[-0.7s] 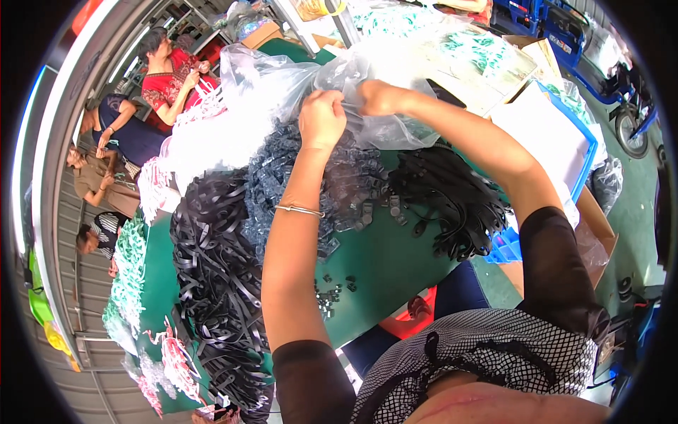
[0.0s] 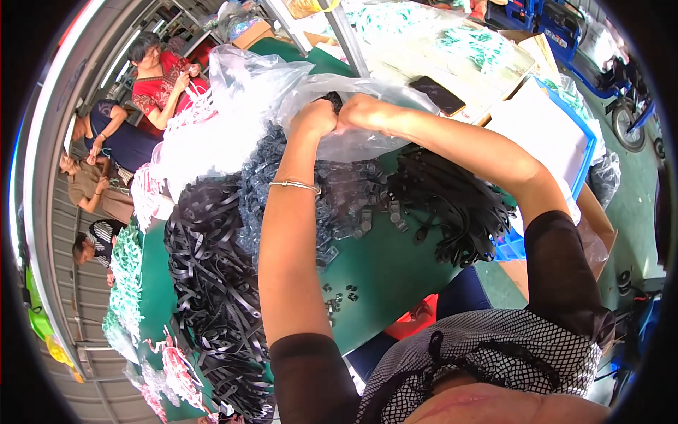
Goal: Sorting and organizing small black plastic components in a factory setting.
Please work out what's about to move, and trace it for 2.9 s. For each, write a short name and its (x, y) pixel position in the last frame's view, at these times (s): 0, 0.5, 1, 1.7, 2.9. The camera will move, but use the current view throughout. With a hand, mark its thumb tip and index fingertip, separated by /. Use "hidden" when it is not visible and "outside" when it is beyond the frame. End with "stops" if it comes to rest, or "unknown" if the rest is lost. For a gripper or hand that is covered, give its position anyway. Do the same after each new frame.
clear plastic bag of black parts: (355, 117) (339, 116) (357, 112) stops
handful of small black plastic parts: hidden hidden hidden (331, 112) (343, 101)
left hand: (333, 117)/(333, 116) (306, 127)/(305, 123) (321, 91)/(322, 86) (316, 106)/(315, 107) (341, 85)/(337, 83)
right hand: (339, 126)/(337, 128) (363, 114)/(359, 112) (329, 97)/(333, 97) (330, 101)/(333, 97) (338, 83)/(335, 85)

